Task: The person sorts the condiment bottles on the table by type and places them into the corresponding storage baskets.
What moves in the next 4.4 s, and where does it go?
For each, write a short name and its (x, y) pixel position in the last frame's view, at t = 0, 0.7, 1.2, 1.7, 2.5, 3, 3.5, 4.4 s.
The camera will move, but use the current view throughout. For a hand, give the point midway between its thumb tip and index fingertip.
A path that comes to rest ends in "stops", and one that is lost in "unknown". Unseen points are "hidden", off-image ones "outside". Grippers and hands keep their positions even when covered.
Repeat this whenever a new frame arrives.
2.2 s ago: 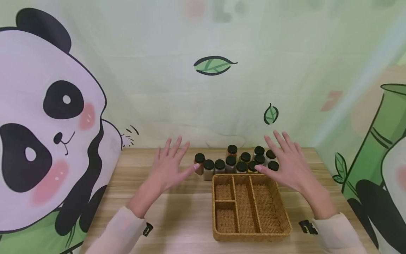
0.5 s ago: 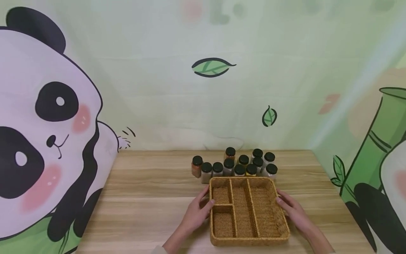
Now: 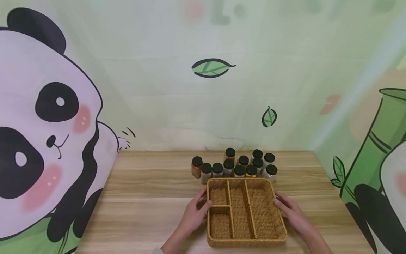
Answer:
woven divided basket: (245, 212) (222, 213) (229, 212) stops
black-lidded jar of white seasoning: (270, 174) (270, 174) (270, 174) (270, 174) (268, 175) (271, 171) (254, 180) (246, 190)
left hand: (206, 187) (187, 187) (193, 187) stops
right hand: (266, 189) (247, 190) (253, 190) (267, 172) (263, 166) (265, 161) (249, 170) (241, 180)

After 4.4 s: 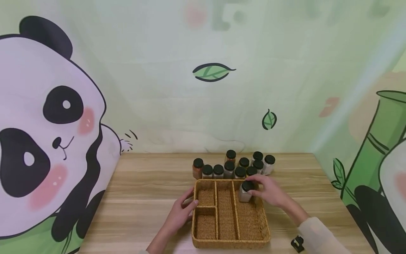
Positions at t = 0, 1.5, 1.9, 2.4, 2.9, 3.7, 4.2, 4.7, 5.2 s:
black-lidded jar of white seasoning: (268, 164) (268, 164) (267, 164) (268, 165) (268, 167) (276, 167) (271, 169) (259, 187) (252, 199)
right hand: (241, 181) (262, 153) (260, 156) (259, 157) (260, 160) (268, 159) (264, 159) (251, 177) (246, 190)

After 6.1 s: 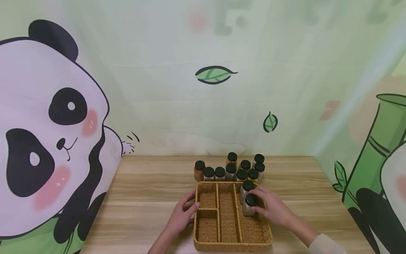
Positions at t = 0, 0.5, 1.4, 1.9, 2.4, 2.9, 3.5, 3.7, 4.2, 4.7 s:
black-lidded jar of white seasoning: (259, 171) (259, 171) (259, 171) (259, 171) (259, 171) (262, 175) (264, 176) (265, 176) (275, 173) (273, 187)
right hand: (243, 195) (243, 195) (254, 180) (255, 162) (252, 164) (254, 167) (256, 167) (258, 168) (268, 163) (265, 178)

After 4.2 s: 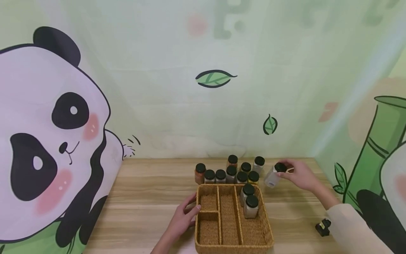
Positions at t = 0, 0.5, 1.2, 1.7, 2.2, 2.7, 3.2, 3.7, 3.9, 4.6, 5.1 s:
black-lidded jar of white seasoning: (275, 175) (274, 188) (260, 215) (257, 217) (255, 219) stops
right hand: (269, 165) (266, 180) (253, 205) (250, 207) (247, 209) (246, 207) (246, 207) (254, 182) (258, 164) (254, 156) (252, 158)

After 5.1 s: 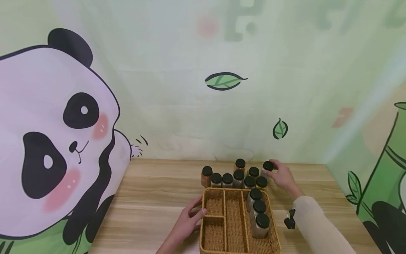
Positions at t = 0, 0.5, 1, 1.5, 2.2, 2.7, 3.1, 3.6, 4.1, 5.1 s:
black-lidded jar of white seasoning: (266, 170) (267, 170) (279, 175) (285, 182) (275, 225) (268, 237) (266, 241) (265, 241) stops
right hand: (260, 162) (260, 163) (272, 166) (278, 171) (267, 211) (260, 225) (258, 228) (258, 228) (259, 229) (255, 172)

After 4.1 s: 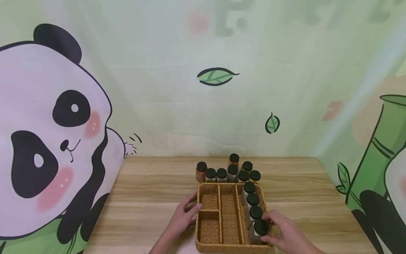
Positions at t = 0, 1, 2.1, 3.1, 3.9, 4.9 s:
black-lidded jar of yellow seasoning: (254, 178) (254, 178) (261, 170) (211, 186) (211, 192) (210, 194)
right hand: (253, 221) (248, 167) (254, 160) (208, 175) (206, 182) (209, 175)

